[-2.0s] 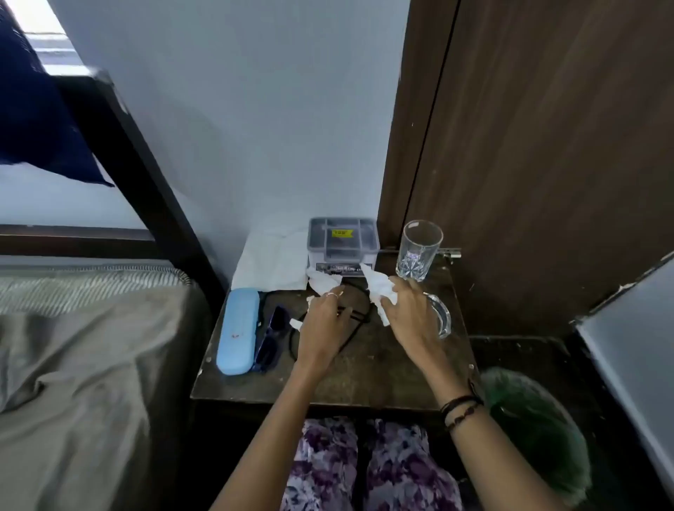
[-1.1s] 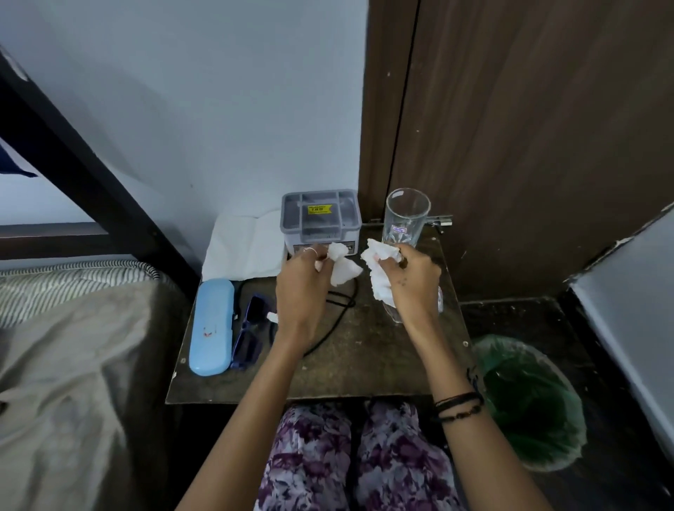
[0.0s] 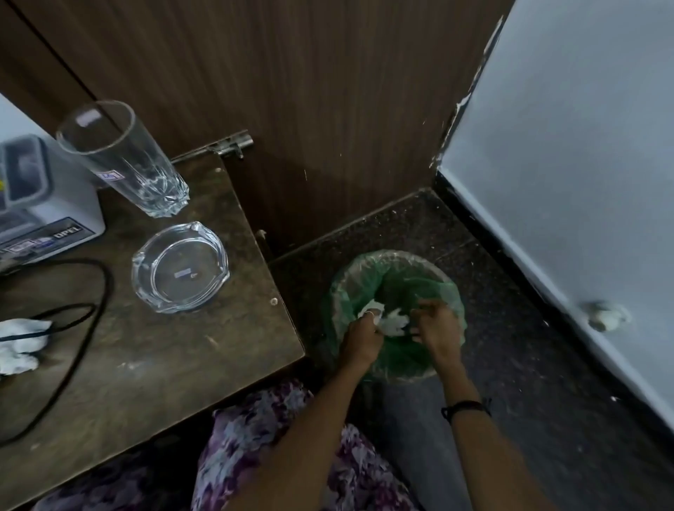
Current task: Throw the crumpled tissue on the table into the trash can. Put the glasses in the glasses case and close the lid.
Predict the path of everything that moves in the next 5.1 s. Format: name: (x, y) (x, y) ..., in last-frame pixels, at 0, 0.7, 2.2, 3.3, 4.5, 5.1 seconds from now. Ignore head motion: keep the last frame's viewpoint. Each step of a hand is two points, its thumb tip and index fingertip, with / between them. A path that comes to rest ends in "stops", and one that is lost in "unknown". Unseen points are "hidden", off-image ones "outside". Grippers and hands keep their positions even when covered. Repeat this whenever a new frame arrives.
twisted crumpled white tissue: (19, 345) (19, 345) (244, 309) (378, 360) hidden hidden
left hand: (376, 332)/(378, 312) (211, 345)/(220, 328) (202, 354)/(206, 325) (362, 336)/(373, 315) outside outside
right hand: (411, 312)/(414, 307) (237, 309)/(217, 303) (269, 314)/(269, 292) (387, 321)/(375, 317) outside outside

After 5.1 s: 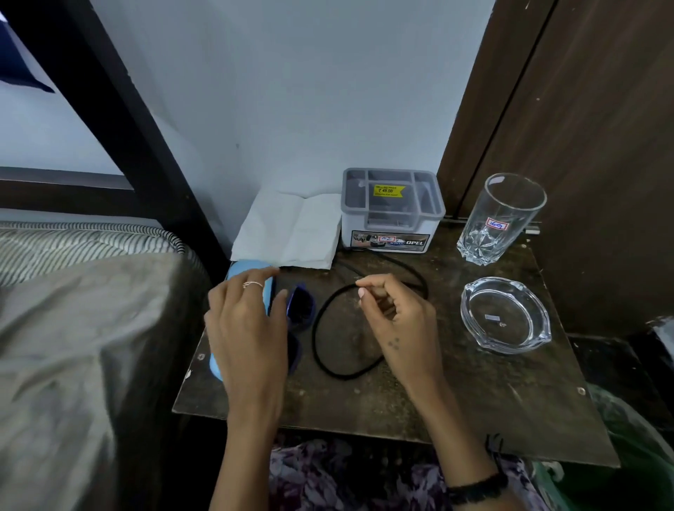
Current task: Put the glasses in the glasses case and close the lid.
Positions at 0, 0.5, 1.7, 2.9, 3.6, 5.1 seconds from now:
light blue glasses case: (240, 311) (242, 302) (386, 335) (389, 328) (379, 327) (396, 317)
dark blue sunglasses: (296, 329) (296, 329) (296, 329) (296, 329) (296, 329) (394, 335)
left hand: (280, 294)/(269, 272) (258, 319)/(234, 279) (381, 365)/(360, 287) (383, 363)/(342, 265) (381, 367)/(345, 274) (377, 360)/(347, 292)
right hand: (362, 291)/(358, 284) (347, 292)/(344, 285) (402, 360)/(399, 305) (397, 341)/(401, 302) (368, 268)/(379, 249) (405, 312)/(394, 309)

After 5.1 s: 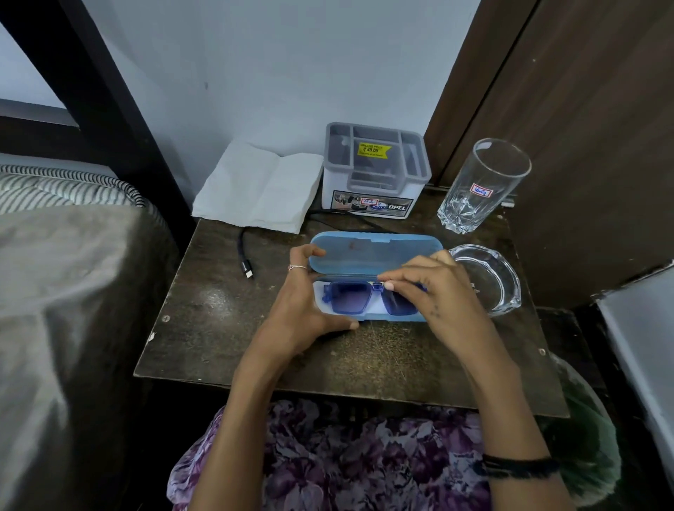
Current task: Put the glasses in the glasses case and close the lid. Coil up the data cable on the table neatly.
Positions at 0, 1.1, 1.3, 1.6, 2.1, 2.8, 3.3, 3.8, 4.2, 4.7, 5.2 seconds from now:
light blue glasses case: (376, 281) (372, 281) (366, 275) (367, 272) (332, 247) (213, 264) (218, 264) (220, 275) stops
black data cable: (337, 220) (337, 220) (337, 220) (337, 220) (337, 220) (337, 220) (337, 220) (337, 220) (337, 220) (403, 255) (386, 270)
left hand: (355, 324)/(327, 255) (351, 298)/(289, 220) (361, 286)/(337, 243) (355, 278)/(340, 253) (330, 271)/(293, 245) (231, 284)/(180, 277) (246, 290)/(193, 257) (327, 279)/(336, 264) (356, 246)/(366, 223) (356, 228)/(360, 228) (364, 227)/(373, 220)
right hand: (386, 276)/(375, 272) (404, 273)/(398, 249) (381, 306)/(380, 247) (387, 291)/(382, 247) (359, 266)/(378, 218) (239, 295)/(234, 246) (260, 294)/(244, 252) (371, 260)/(362, 239) (377, 241)/(379, 205) (462, 207)/(457, 202) (386, 231)/(383, 192)

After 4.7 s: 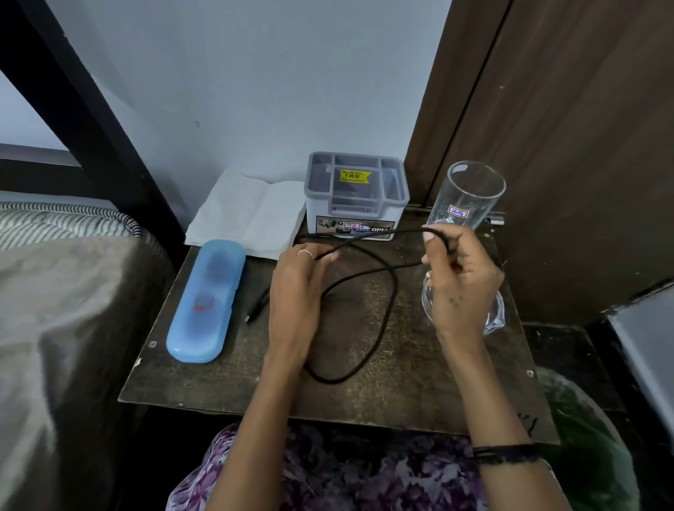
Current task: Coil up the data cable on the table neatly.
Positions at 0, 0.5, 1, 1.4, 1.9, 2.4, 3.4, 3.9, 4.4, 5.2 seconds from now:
black data cable: (363, 279) (354, 296) (353, 283) (339, 285) (353, 305) (327, 257) (330, 269) (278, 248) (305, 247) (307, 246)
left hand: (335, 252)/(339, 251) (341, 251)/(349, 244) (331, 246)/(353, 231) (322, 232)/(331, 216) (350, 246)/(369, 266) (323, 229)/(324, 200) (330, 234)/(341, 266) (270, 221)/(274, 201) (322, 247)/(336, 250) (311, 227)/(328, 201)
right hand: (430, 230)/(424, 226) (361, 254)/(356, 217) (381, 237)/(377, 233) (327, 281)/(320, 282) (376, 238)/(373, 235) (325, 270)/(321, 290) (355, 252)/(344, 227) (309, 282)/(306, 276) (344, 251)/(348, 249) (340, 255)/(329, 261)

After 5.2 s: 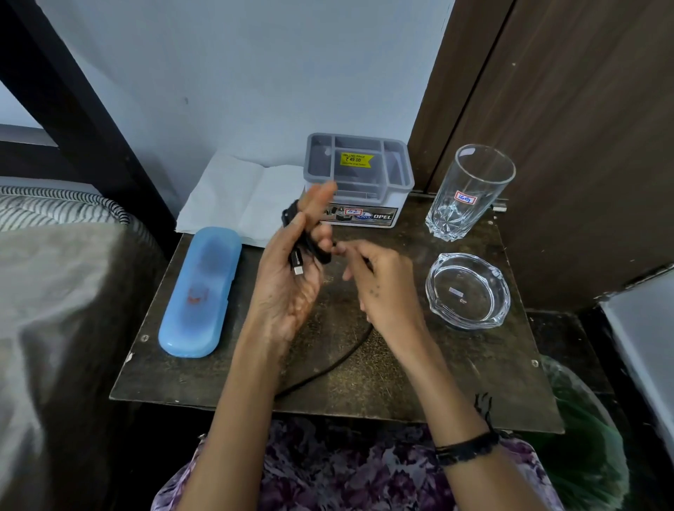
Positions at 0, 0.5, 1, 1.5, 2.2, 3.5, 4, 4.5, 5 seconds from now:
black data cable: (307, 234) (306, 231) (337, 274) (271, 235) (321, 258) (331, 278) (337, 282) (326, 266) (341, 263)
left hand: (314, 214)/(331, 185) (328, 225)/(330, 234) (356, 256)/(369, 279) (267, 203)/(282, 191) (356, 277)/(348, 271) (328, 264)/(330, 269) (340, 263)/(361, 238) (321, 246)/(338, 230) (329, 250)/(331, 250)
right hand: (343, 243)/(331, 250) (335, 248)/(339, 244) (374, 225)/(364, 207) (315, 279)/(302, 258) (347, 244)/(346, 233) (350, 246)/(342, 242) (358, 235)/(352, 229) (350, 230)/(342, 223) (345, 255)/(335, 251)

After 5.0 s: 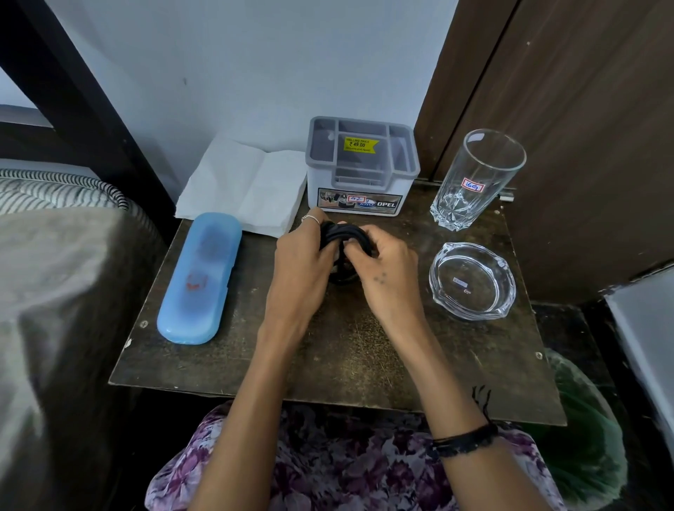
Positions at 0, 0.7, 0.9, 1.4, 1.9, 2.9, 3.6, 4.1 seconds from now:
black data cable: (343, 251) (356, 250) (352, 249) (347, 248) (344, 248) (350, 259) (320, 234) (344, 245)
left hand: (331, 237)/(333, 238) (344, 240)/(347, 224) (336, 244)/(344, 219) (340, 242)/(348, 241) (338, 238)/(350, 240) (349, 243)/(352, 247) (318, 215)/(332, 217) (355, 242)/(359, 227)
right hand: (347, 243)/(338, 239) (347, 253)/(345, 248) (344, 255)/(348, 242) (349, 266)/(355, 235) (341, 246)/(347, 236) (409, 208)/(416, 214) (364, 236)/(357, 220) (364, 243)/(358, 231)

